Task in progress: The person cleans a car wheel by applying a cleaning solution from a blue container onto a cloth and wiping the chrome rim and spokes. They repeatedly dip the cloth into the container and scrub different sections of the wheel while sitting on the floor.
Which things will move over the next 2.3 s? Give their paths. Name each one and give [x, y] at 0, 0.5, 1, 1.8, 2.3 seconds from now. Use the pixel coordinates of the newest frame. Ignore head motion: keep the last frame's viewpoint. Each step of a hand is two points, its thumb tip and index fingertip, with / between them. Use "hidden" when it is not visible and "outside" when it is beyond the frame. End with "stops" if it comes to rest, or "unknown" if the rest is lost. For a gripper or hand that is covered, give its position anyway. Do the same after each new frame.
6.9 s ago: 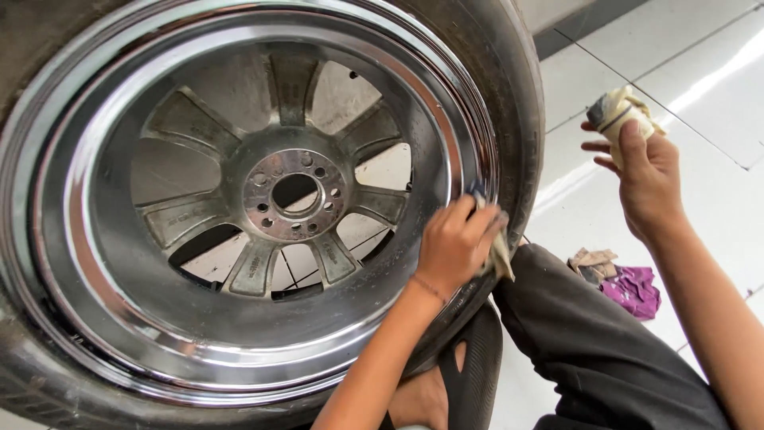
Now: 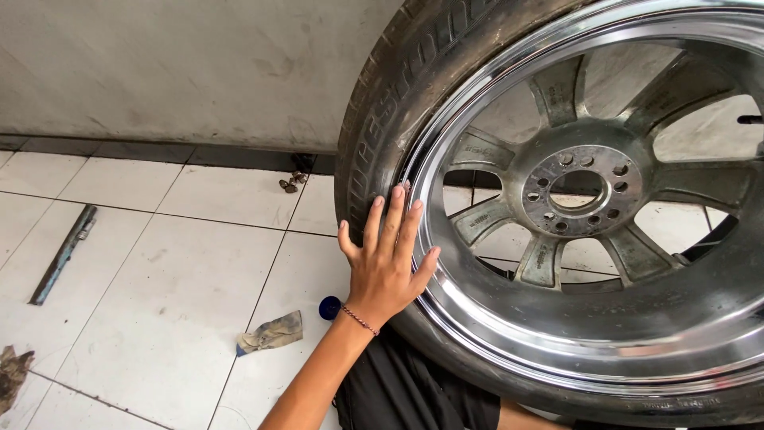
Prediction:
left hand: [434, 250]/[412, 202] [464, 185]/[466, 126] [616, 112]/[673, 16] outside [695, 345]/[728, 306]

